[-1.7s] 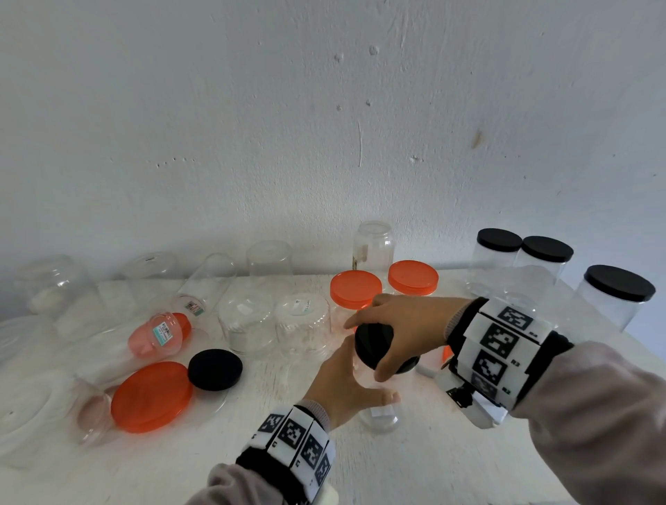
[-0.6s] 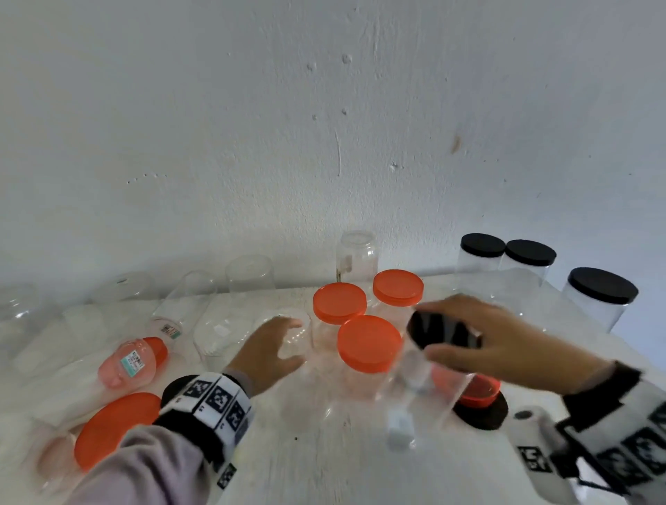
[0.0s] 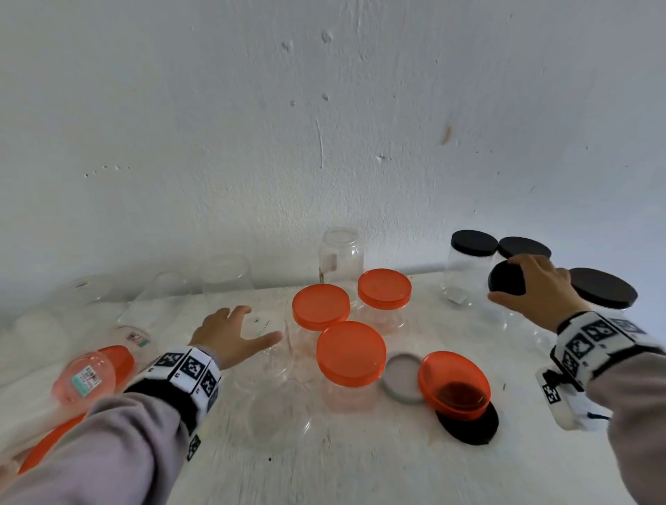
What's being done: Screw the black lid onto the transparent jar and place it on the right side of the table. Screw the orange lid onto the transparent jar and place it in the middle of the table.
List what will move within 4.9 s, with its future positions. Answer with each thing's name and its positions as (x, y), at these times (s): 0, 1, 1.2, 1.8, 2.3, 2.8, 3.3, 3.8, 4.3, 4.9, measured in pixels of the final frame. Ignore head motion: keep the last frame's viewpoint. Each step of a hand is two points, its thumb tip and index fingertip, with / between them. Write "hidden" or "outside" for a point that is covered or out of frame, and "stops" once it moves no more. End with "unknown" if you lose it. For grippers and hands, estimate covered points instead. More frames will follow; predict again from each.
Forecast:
orange lid: (454, 384) (454, 384) (454, 384) (441, 379) (393, 328) (286, 371) (244, 411) (217, 424) stops
wide transparent jar: (262, 349) (240, 343) (240, 363) (249, 404) (257, 421) (253, 427) (236, 440) (226, 456) (223, 461) (222, 464)
left hand: (278, 334)/(247, 307) (237, 304)/(227, 288) (246, 327)/(225, 300) (256, 422)/(217, 363) (259, 454)/(224, 389) (248, 484)/(212, 408) (239, 485)/(242, 413) (233, 481)/(239, 409) (233, 487)/(221, 400) (230, 489)/(220, 405)
right hand: (490, 297)/(510, 267) (449, 303)/(459, 276) (428, 347)/(440, 309) (421, 396)/(438, 334) (370, 348)/(397, 280) (277, 410)/(278, 310) (241, 449)/(230, 350) (220, 462)/(192, 376) (215, 474)/(190, 386) (190, 471)/(198, 385)

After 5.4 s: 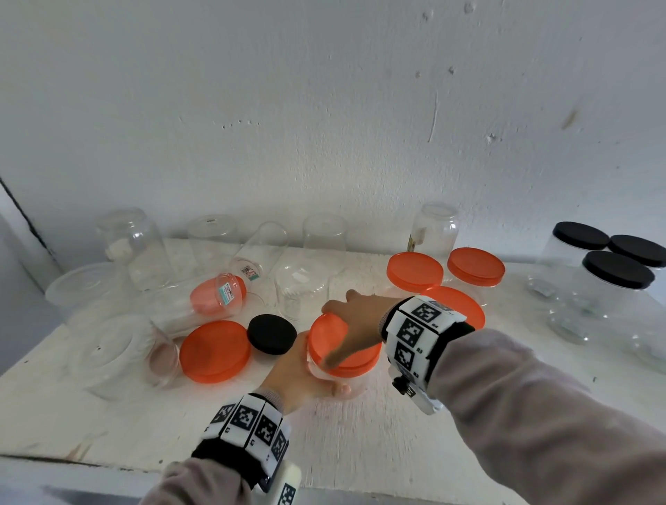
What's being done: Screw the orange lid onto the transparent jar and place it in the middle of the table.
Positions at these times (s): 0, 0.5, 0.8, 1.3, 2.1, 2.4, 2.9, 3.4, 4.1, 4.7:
orange lid: (343, 345) (344, 344) (343, 347) (344, 348) (344, 347) (345, 347) (344, 348) (339, 342) (371, 358) (571, 322)
wide transparent jar: (339, 377) (340, 377) (340, 378) (341, 378) (340, 378) (341, 378) (340, 378) (339, 378) (447, 362) (549, 347)
left hand: (356, 397)/(338, 341) (356, 395)/(345, 341) (355, 395)/(336, 336) (356, 396)/(330, 331) (352, 395)/(336, 341) (355, 397)/(335, 336) (355, 395)/(328, 330) (353, 391)/(324, 329) (314, 377)/(323, 327) (300, 344)/(277, 316)
right hand: (317, 371)/(319, 313) (315, 364)/(324, 312) (334, 378)/(308, 314) (337, 383)/(307, 315) (314, 374)/(314, 313) (333, 379)/(309, 317) (336, 383)/(309, 316) (317, 370)/(317, 311) (342, 386)/(347, 319) (536, 340)/(551, 288)

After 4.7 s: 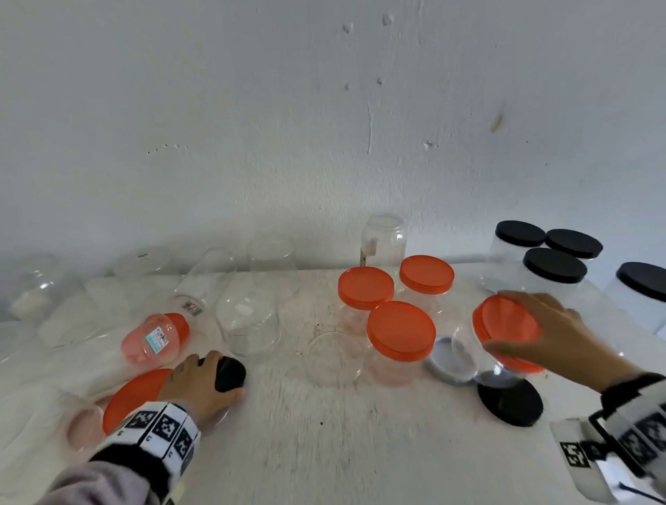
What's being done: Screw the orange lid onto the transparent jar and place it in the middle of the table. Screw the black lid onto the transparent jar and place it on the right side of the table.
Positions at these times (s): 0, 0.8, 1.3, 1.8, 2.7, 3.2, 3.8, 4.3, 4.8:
orange lid: (510, 332) (477, 296) (466, 298) stops
wide transparent jar: (493, 359) (469, 325) stops
black lid: (224, 374) (231, 372) (226, 374) (112, 389) (64, 408) (85, 381) (172, 333) (233, 331) (282, 338)
tall transparent jar with label: (123, 352) (123, 352) (123, 352) (123, 352) (142, 337) (210, 333) (258, 364) (286, 378) (288, 391)
left hand: (248, 384)/(222, 354) (255, 379)/(230, 357) (245, 382)/(226, 347) (160, 394)/(130, 358) (102, 415)/(91, 368) (127, 372)/(100, 341) (202, 335)/(170, 297) (264, 340)/(228, 297) (310, 362)/(276, 295)
right hand: (483, 349)/(494, 293) (457, 303)/(462, 287) (387, 289)/(394, 263) (177, 349)/(174, 295) (168, 363)/(173, 300) (228, 368)/(241, 326) (279, 428)/(276, 354) (285, 417)/(283, 345) (279, 406)/(280, 328)

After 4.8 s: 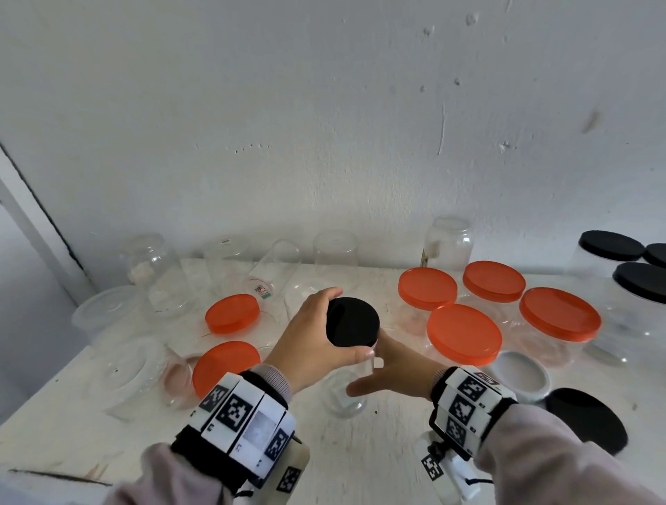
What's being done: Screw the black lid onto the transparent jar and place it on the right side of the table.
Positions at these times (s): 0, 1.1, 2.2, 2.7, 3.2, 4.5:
left hand: (375, 349)/(345, 283) (360, 370)/(335, 315) (360, 370)/(334, 316) stops
right hand: (341, 387)/(345, 316) (335, 352)/(312, 302) (333, 357)/(315, 300) (331, 359)/(314, 298) (326, 356)/(320, 306) (340, 355)/(315, 300)

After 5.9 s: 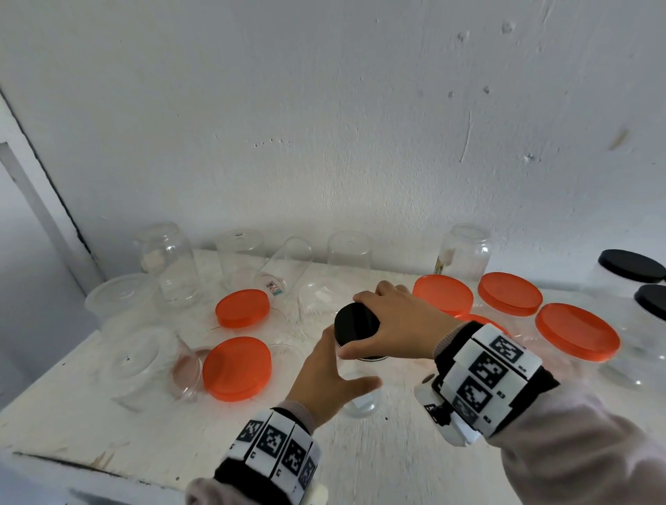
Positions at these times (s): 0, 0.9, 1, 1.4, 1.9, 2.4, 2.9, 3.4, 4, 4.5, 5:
right hand: (337, 352)/(347, 298) (338, 352)/(346, 300) (335, 351)/(347, 298) (338, 354)/(347, 299) (333, 351)/(347, 301) (332, 351)/(349, 302) (335, 353)/(348, 302) (332, 352)/(345, 301) (346, 362)/(335, 305) (352, 363)/(335, 305) (352, 361)/(333, 303)

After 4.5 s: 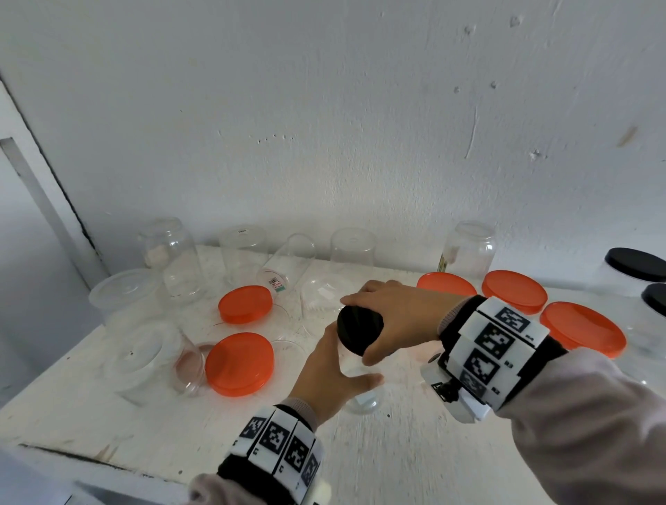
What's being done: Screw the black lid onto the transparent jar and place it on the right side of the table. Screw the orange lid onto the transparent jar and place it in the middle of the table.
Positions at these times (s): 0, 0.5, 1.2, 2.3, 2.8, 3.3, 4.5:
black lid: (361, 329) (361, 329) (362, 327) outside outside outside hidden
tall transparent jar with label: (363, 377) (362, 377) (363, 376) (649, 381) outside outside hidden
wide transparent jar: (154, 361) (154, 361) (154, 361) hidden hidden (202, 341) (157, 328)
right hand: (355, 359)/(338, 302) (355, 357)/(336, 299) (342, 348)/(343, 296) outside outside outside (230, 397)/(251, 321)

